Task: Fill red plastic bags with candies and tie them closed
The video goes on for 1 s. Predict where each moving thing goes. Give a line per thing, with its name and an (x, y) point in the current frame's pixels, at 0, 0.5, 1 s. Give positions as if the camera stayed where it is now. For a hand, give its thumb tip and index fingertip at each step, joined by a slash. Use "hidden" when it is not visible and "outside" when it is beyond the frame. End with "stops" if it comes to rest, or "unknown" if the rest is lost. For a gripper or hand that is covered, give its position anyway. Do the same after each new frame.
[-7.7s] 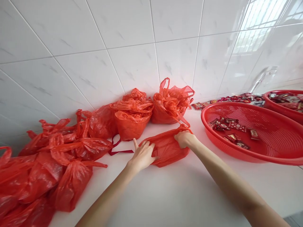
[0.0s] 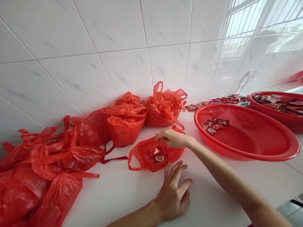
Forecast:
left hand: (183, 190)/(191, 184) (182, 184)/(188, 177) (184, 186)/(189, 177)
right hand: (164, 141)/(156, 146) (168, 145)/(162, 148) (166, 147)/(156, 144)

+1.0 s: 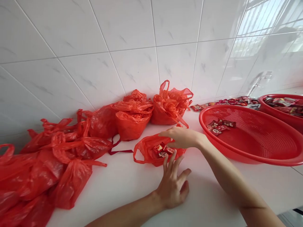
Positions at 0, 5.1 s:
left hand: (185, 181)/(190, 173) (178, 157)/(185, 157)
right hand: (169, 143)/(160, 140) (207, 111)/(211, 109)

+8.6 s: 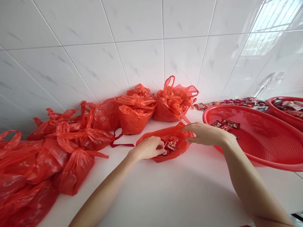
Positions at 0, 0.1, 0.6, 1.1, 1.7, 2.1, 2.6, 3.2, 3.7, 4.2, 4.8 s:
red plastic bag: (167, 143) (167, 143) (165, 141) (161, 133) (173, 127) (169, 129) (162, 119) (170, 125) (163, 124) (165, 123) (163, 120)
left hand: (165, 151)/(162, 154) (164, 154)/(160, 160) (152, 142)/(153, 142) (140, 116)/(140, 109) (179, 119)/(181, 101) (168, 105)/(166, 95) (141, 100)/(139, 89) (155, 121)/(150, 96) (145, 99)/(144, 105) (146, 100)/(138, 109) (141, 98)/(130, 110)
right hand: (187, 139)/(181, 136) (187, 139)/(182, 137) (185, 137)/(182, 137) (186, 123)/(180, 123) (187, 119)/(175, 97) (167, 124)/(170, 102) (190, 99)/(184, 106) (190, 103)/(192, 105) (190, 102)/(189, 103) (186, 107)/(182, 104) (185, 101)/(184, 106)

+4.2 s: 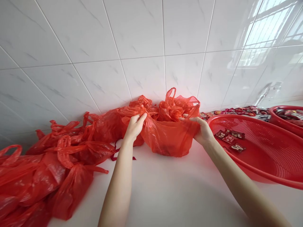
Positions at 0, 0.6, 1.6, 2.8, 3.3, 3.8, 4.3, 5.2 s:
red plastic bag: (169, 136) (167, 133) (170, 136) (174, 146) (177, 147) (181, 151) (180, 151) (178, 152)
left hand: (149, 112)/(141, 121) (144, 111)/(134, 122) (153, 115)/(145, 123) (164, 115)/(163, 121) (163, 116)/(163, 118) (176, 129)/(177, 119) (173, 127)/(174, 126) unknown
right hand: (189, 118)/(185, 115) (188, 113)/(188, 118) (190, 113)/(190, 128) (171, 131)/(180, 138) (173, 126)/(178, 136) (175, 132)/(180, 140) (176, 140)/(176, 143) (178, 137)/(177, 132)

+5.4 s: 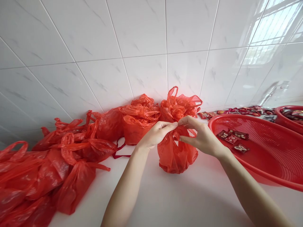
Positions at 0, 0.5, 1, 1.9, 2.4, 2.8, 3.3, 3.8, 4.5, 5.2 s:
red plastic bag: (177, 153) (173, 152) (175, 151) (171, 141) (185, 153) (176, 161) (173, 141) (169, 150) (170, 156) (175, 159)
left hand: (181, 122)/(182, 133) (178, 120)/(178, 132) (178, 124)/(176, 136) (167, 127)/(165, 125) (182, 126)/(181, 131) (176, 123)/(174, 131) (174, 124)/(171, 124) (164, 127)/(159, 133) (177, 131)/(176, 113) (175, 126)/(174, 109)
right hand: (178, 136)/(178, 128) (179, 134)/(179, 133) (188, 127)/(187, 132) (192, 126)/(193, 131) (179, 136)/(176, 123) (164, 148)/(163, 148) (170, 131)/(172, 135) (176, 137)/(172, 138) (170, 135)/(176, 143) (167, 145)/(177, 148)

